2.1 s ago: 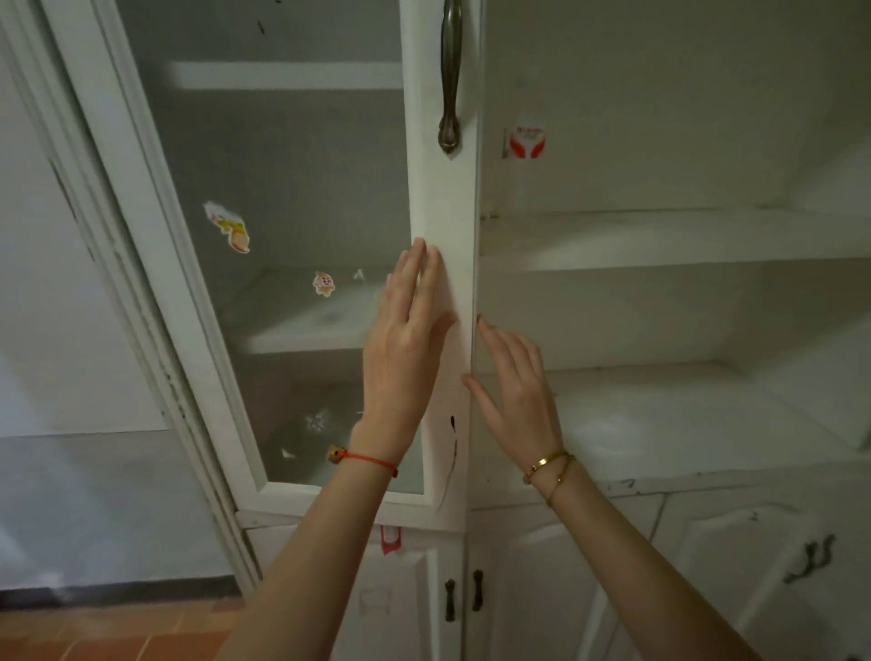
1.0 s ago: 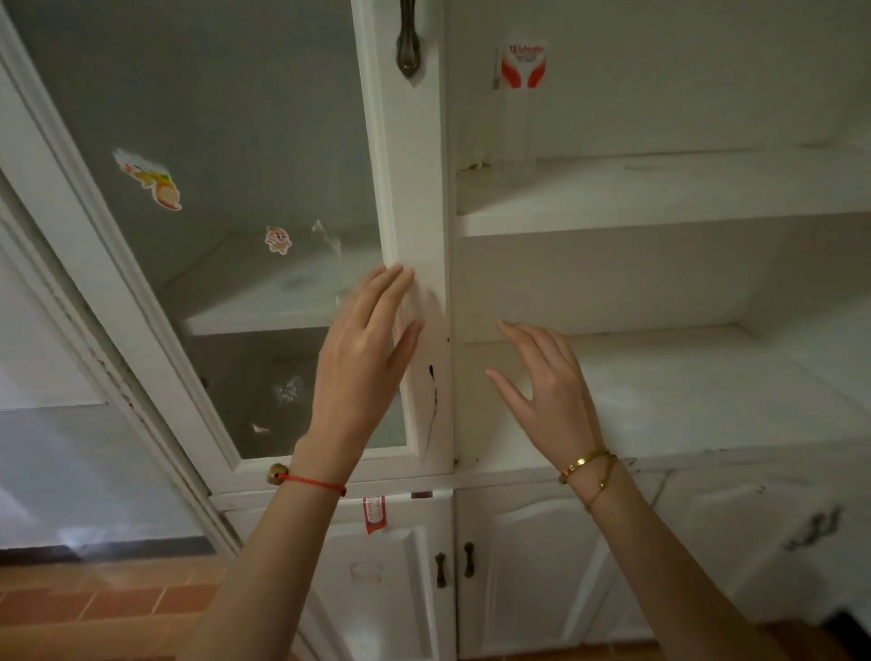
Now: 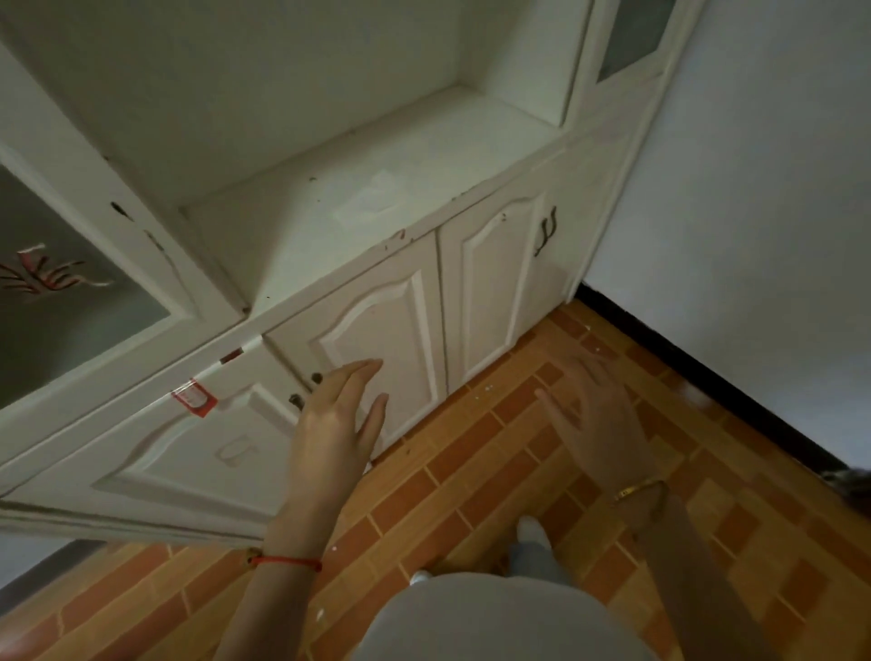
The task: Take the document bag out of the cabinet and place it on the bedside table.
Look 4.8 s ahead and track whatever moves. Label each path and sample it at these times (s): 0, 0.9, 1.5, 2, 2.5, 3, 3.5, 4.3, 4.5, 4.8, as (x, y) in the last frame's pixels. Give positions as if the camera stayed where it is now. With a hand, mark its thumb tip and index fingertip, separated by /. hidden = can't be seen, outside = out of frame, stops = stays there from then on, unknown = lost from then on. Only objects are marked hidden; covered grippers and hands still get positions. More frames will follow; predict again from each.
white glass cabinet door with small stickers: (633, 38) (633, 38) (633, 38) (633, 38) (633, 38) outside outside outside outside outside
left hand: (381, 399)/(376, 364) (667, 286)/(661, 263) (640, 138)/(633, 116) (630, 23)/outside outside outside outside outside outside outside
right hand: (539, 391)/(547, 352) (796, 301)/(797, 275) (727, 139)/(727, 117) outside outside outside outside outside outside outside

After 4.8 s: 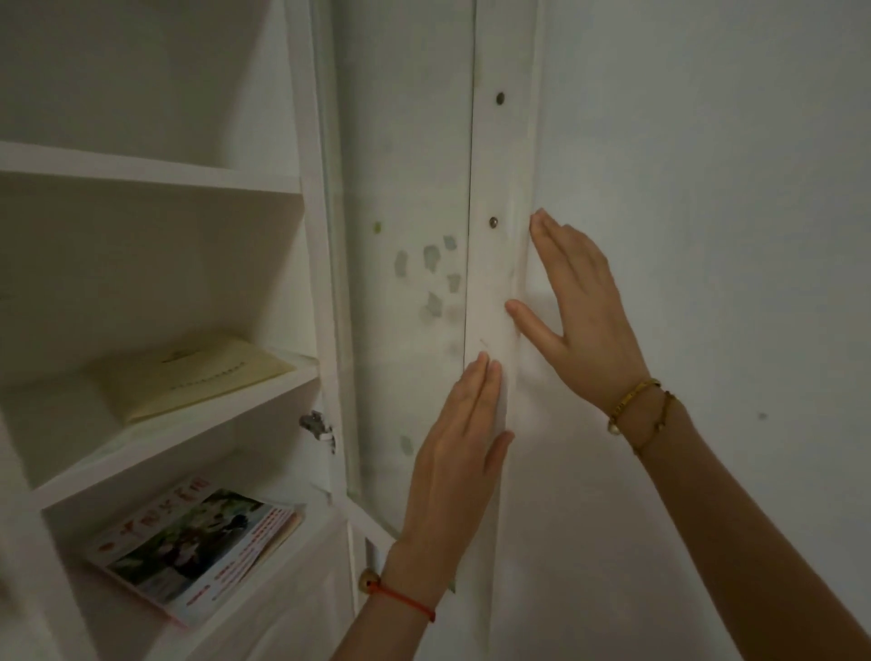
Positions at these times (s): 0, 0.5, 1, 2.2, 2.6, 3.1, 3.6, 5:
white glass cabinet door with small stickers: (422, 252) (429, 244) (391, 268) (391, 268) (391, 268) (391, 268) (391, 268) hidden
pale yellow document bag: (188, 375) (188, 375) (188, 375) (194, 364) (202, 368) (229, 403) (218, 405) hidden
left hand: (507, 429)/(488, 365) (534, 398)/(518, 346) (486, 426)/(466, 387) (152, 378)/(116, 377) (164, 391)/(144, 408) (204, 452)/(155, 445) (217, 472)/(181, 457) unknown
right hand: (514, 295)/(545, 223) (552, 282)/(570, 223) (542, 357)/(538, 325) (240, 347)/(254, 344) (246, 355)/(250, 336) (287, 403)/(290, 380) (279, 426)/(276, 399) unknown

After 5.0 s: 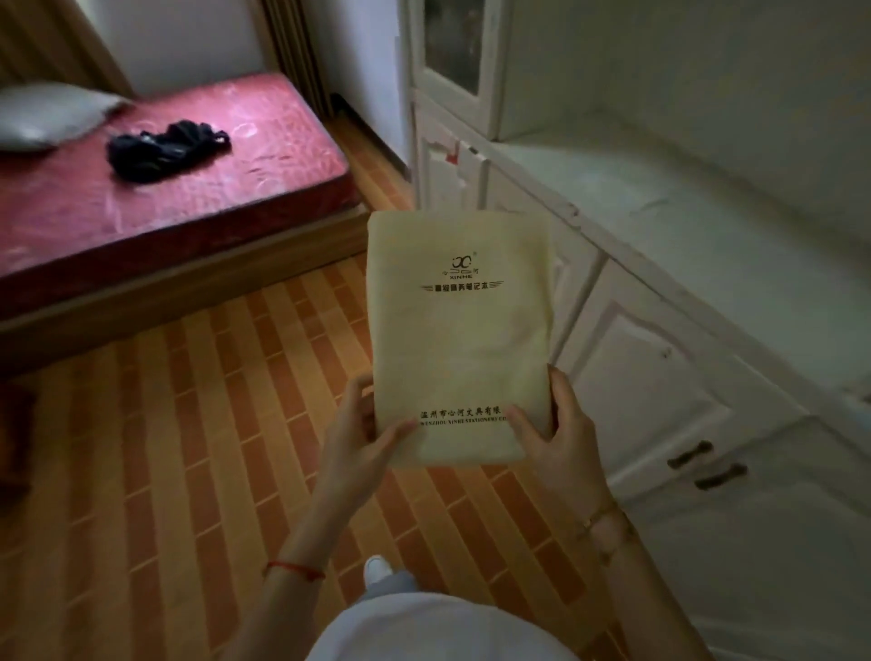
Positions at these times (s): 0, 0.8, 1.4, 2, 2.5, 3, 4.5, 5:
pale yellow document bag: (460, 337) (59, 275) outside outside outside outside outside outside
left hand: (416, 420)/(394, 383) (81, 357)/(41, 343) outside outside outside outside outside outside
right hand: (507, 405)/(526, 361) (152, 311)/(152, 280) outside outside outside outside outside outside

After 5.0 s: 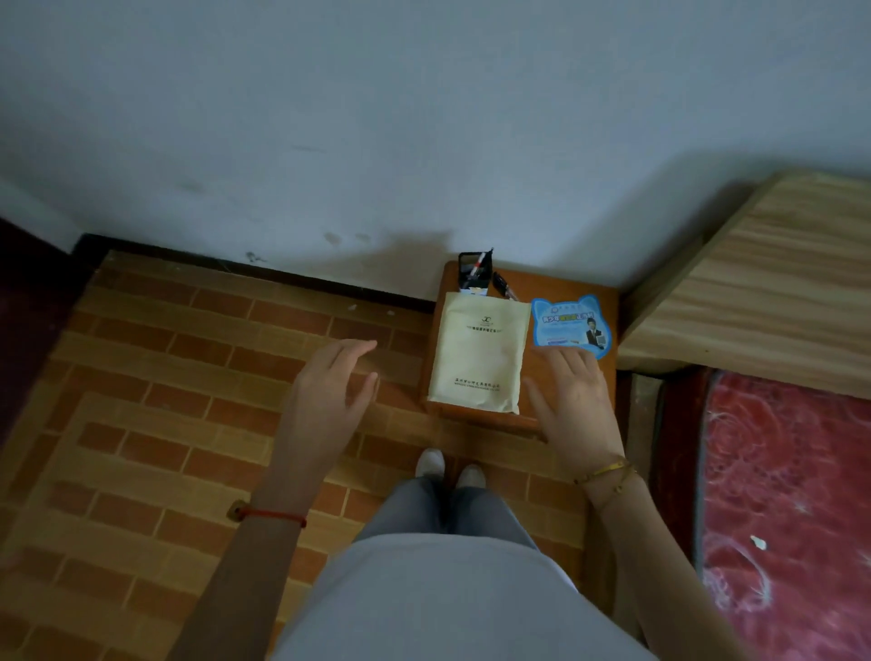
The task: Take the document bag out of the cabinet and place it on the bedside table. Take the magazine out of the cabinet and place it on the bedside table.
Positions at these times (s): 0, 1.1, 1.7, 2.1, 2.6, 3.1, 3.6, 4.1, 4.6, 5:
left hand: (371, 378)/(372, 345) outside outside outside unknown
right hand: (529, 380)/(534, 351) outside outside outside outside unknown

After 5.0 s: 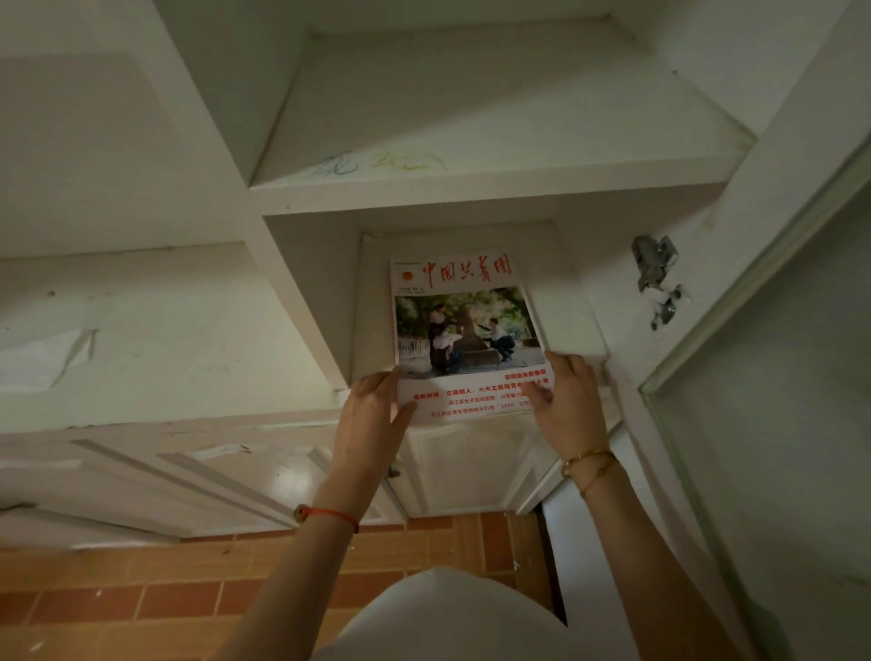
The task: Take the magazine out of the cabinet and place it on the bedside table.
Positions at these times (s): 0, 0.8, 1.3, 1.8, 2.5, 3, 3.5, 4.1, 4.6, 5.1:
magazine with red title and photo cover: (467, 338) (466, 368) (467, 381) (474, 410) (471, 517) (372, 658) outside outside outside hidden
left hand: (413, 402)/(402, 370) (416, 433)/(397, 410) (403, 453)/(391, 420) (399, 490)/(395, 450) outside/(391, 635) outside outside outside outside unknown
right hand: (528, 384)/(545, 354) (522, 418)/(544, 396) (516, 442)/(530, 413) (523, 492)/(542, 457) (568, 646)/(580, 584) outside outside outside outside outside

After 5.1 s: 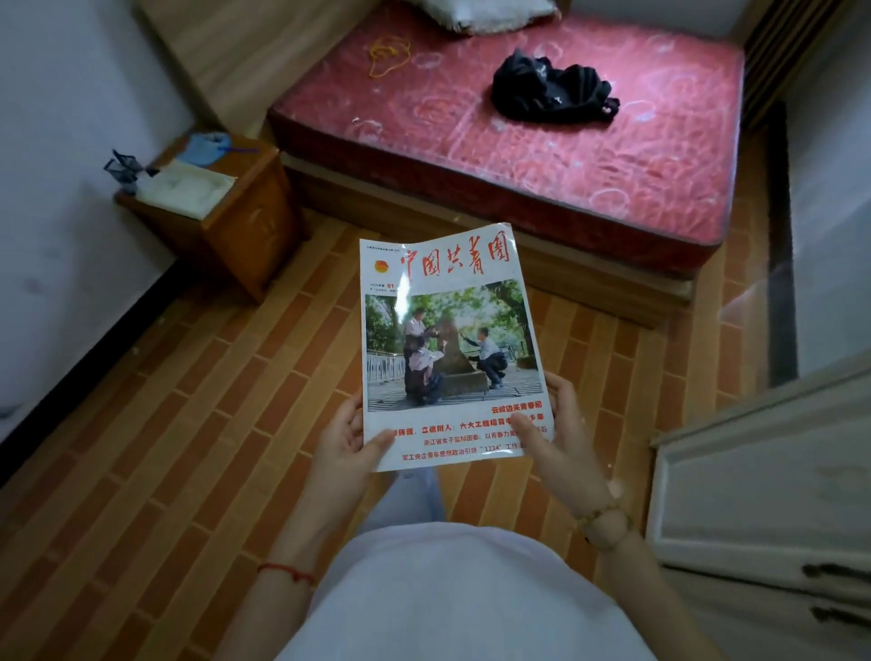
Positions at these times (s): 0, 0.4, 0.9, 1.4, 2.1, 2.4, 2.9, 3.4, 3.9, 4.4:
magazine with red title and photo cover: (452, 348) (384, 202) (331, 96) (297, 24) (182, 24) (170, 49) (202, 114) (214, 133) stops
left hand: (393, 435)/(382, 393) (345, 281)/(332, 254) (308, 167)/(293, 139) (293, 86)/(273, 72) (191, 67)/(174, 65) (181, 82)/(168, 85) (216, 144)/(205, 147) (227, 158)/(217, 158) (227, 162)/(214, 159) (224, 159)/(209, 156)
right hand: (514, 417)/(529, 380) (441, 254)/(451, 226) (385, 136)/(391, 118) (348, 48)/(347, 34) (234, 41)/(231, 29) (217, 58)/(214, 51) (237, 114)/(231, 106) (248, 132)/(247, 129) stops

